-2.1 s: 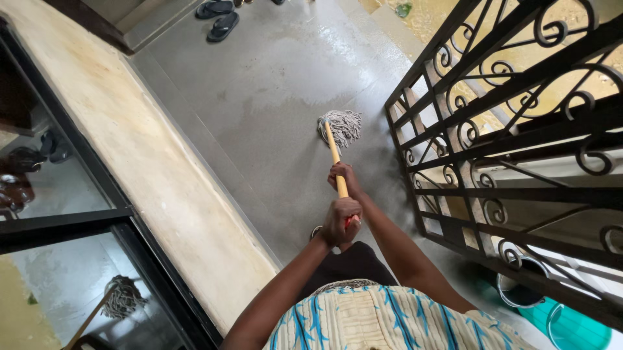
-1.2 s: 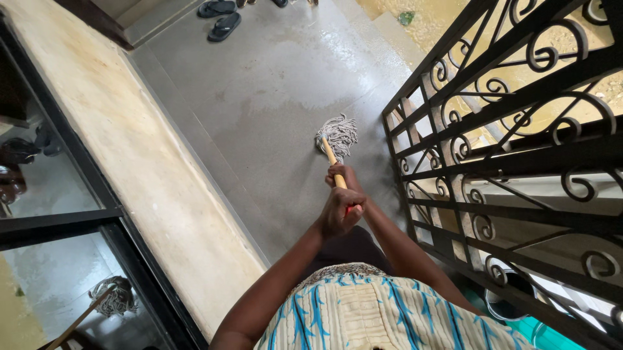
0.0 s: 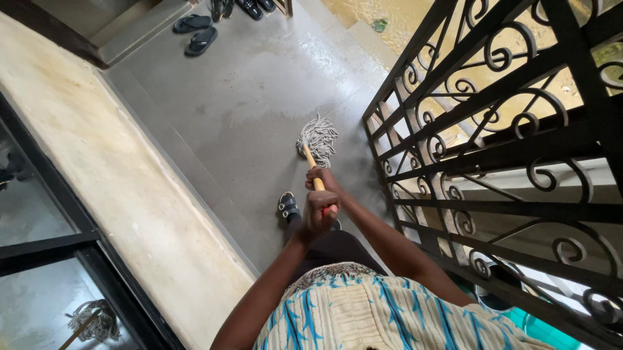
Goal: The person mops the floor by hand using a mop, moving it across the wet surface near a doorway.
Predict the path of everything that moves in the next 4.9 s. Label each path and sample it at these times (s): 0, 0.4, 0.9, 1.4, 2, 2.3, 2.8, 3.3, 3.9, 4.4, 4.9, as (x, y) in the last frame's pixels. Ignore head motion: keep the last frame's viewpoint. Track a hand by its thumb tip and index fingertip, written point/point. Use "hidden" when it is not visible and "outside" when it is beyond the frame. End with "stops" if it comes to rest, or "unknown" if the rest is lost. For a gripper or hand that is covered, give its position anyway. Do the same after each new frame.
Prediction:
string mop with wooden handle: (311, 161) (315, 157) (310, 149) (305, 161) (297, 141) (292, 131) (288, 121) (297, 122) (277, 105) (272, 106) (280, 107)
left hand: (338, 206)/(330, 209) (348, 216)/(342, 215) (335, 183)/(329, 189) (329, 228)/(323, 226) (319, 188)/(312, 188) (313, 177)/(304, 178) (310, 168)/(307, 171) (324, 188)/(318, 188) (280, 148)/(276, 150) (265, 160)/(260, 164) (278, 170)/(275, 169)
right hand: (311, 174)/(314, 175) (315, 173)/(319, 174) (306, 158)/(313, 159) (306, 178)/(309, 179) (300, 156)/(304, 155) (297, 149)/(302, 153) (296, 141)/(297, 145) (301, 145)/(302, 147) (279, 129)/(285, 128) (272, 137)/(277, 138) (270, 136)/(281, 141)

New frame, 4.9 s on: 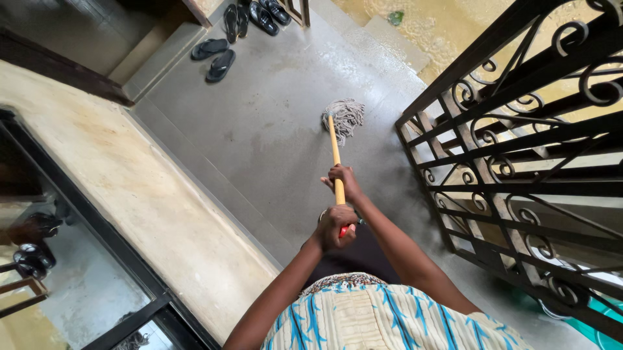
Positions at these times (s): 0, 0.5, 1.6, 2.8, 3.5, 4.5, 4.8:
string mop with wooden handle: (336, 153) (336, 154) (346, 134) (313, 141) (317, 146) (325, 137) (340, 135)
left hand: (351, 230)/(348, 228) (347, 211)/(336, 213) (371, 177)/(367, 181) (306, 199)/(297, 202) (303, 212)/(298, 211) (305, 188)/(300, 189) (334, 204)/(329, 200)
right hand: (322, 178)/(334, 181) (320, 174)/(329, 179) (336, 154)/(344, 150) (305, 163)/(310, 167) (306, 170)/(312, 176) (313, 161)/(317, 164) (330, 162)/(334, 165)

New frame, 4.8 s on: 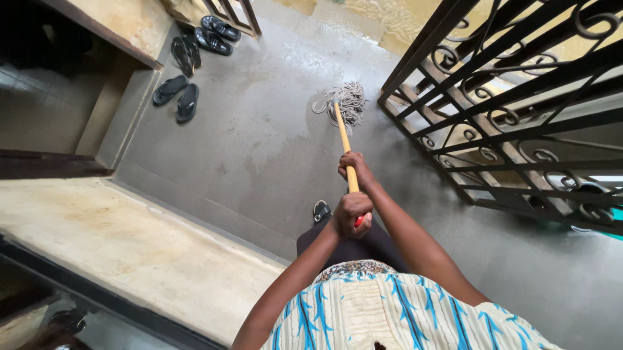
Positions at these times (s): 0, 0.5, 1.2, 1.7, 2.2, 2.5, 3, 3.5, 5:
string mop with wooden handle: (346, 143) (354, 133) (352, 123) (347, 98) (353, 114) (358, 109) (364, 108) (349, 124) (335, 125)
left hand: (369, 217)/(363, 214) (386, 196)/(373, 196) (371, 206)/(366, 204) (361, 148)/(349, 151) (374, 177)/(365, 178) (384, 178)/(378, 175) (393, 184)/(386, 179) (365, 201)/(360, 196) (326, 197)/(322, 193)
right hand: (339, 169)/(345, 171) (345, 158)/(354, 159) (343, 163)/(348, 162) (333, 131)/(341, 130) (341, 151)/(348, 151) (350, 145)/(356, 145) (358, 141)/(365, 140) (338, 156)/(346, 159) (320, 152)/(326, 155)

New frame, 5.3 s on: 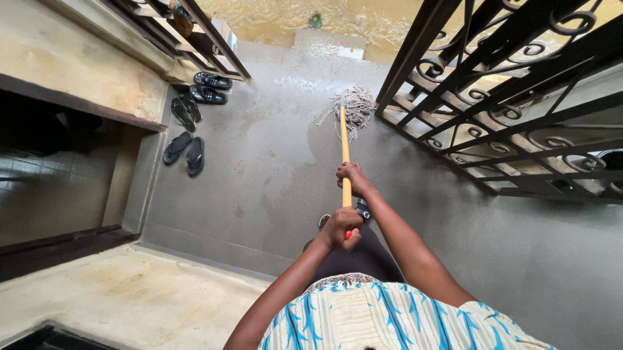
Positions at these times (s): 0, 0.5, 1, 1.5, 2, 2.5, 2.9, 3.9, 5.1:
string mop with wooden handle: (346, 150) (359, 135) (363, 134) (357, 129) (351, 151) (331, 163) (329, 164) (333, 158) (351, 141)
left hand: (356, 234)/(351, 230) (382, 203)/(378, 200) (401, 197)/(393, 197) (383, 209)/(380, 208) (374, 236)/(369, 234) (332, 240)/(327, 238) (333, 247)/(331, 245) (339, 227)/(334, 226) (374, 237)/(368, 233)
right hand: (338, 183)/(343, 183) (348, 158)/(357, 159) (356, 162)/(365, 163) (356, 167)/(359, 165) (345, 183)/(351, 182) (326, 196)/(331, 193) (327, 196)/(331, 193) (329, 185)/(335, 182) (351, 182)/(355, 181)

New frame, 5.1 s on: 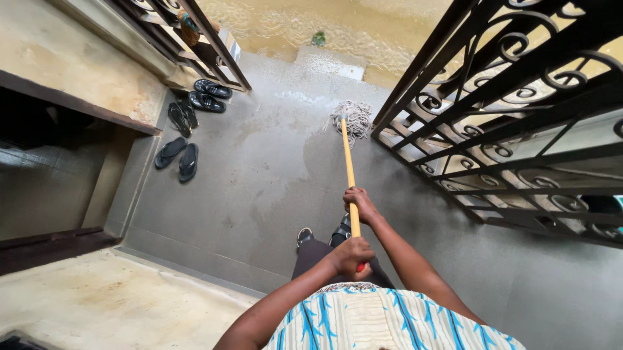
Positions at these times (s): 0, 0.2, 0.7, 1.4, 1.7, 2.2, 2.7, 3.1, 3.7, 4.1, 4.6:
string mop with wooden handle: (349, 167) (350, 168) (334, 192) (328, 184) (326, 196) (318, 193) (325, 174) (329, 151) (328, 156) (319, 186) (309, 208)
left hand: (366, 266)/(361, 262) (368, 256)/(364, 254) (344, 280)/(339, 277) (330, 274)/(325, 272) (346, 289)/(341, 285) (343, 282)/(335, 280) (350, 259)/(341, 256) (353, 222)/(346, 219) (350, 234)/(345, 233) (341, 272)/(338, 270) (320, 313)/(315, 310)
right hand: (346, 207)/(351, 206) (346, 199)/(352, 198) (330, 218)/(336, 218) (323, 212)/(326, 211) (325, 218)/(331, 220) (320, 216)/(327, 218) (326, 202)/(332, 203) (330, 179)/(335, 178) (330, 187)/(333, 185) (319, 211)/(325, 212) (310, 235)/(314, 234)

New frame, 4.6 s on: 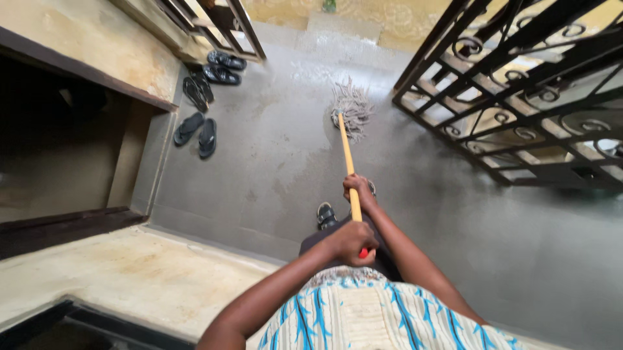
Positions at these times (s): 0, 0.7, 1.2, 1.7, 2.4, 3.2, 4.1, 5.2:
string mop with wooden handle: (349, 159) (354, 121) (357, 101) (360, 89) (356, 117) (346, 151) (346, 126) (351, 116)
left hand: (373, 256)/(366, 255) (382, 194)/(376, 194) (386, 173)/(379, 174) (394, 156)/(390, 158) (386, 190)/(381, 190) (369, 238)/(364, 234) (372, 205)/(368, 203) (387, 191)/(381, 188)
right hand: (345, 191)/(349, 189) (351, 156)/(354, 153) (355, 144)/(358, 141) (359, 133)/(361, 128) (353, 155)/(357, 151) (343, 183)/(348, 181) (346, 162)/(350, 159) (353, 150)/(357, 147)

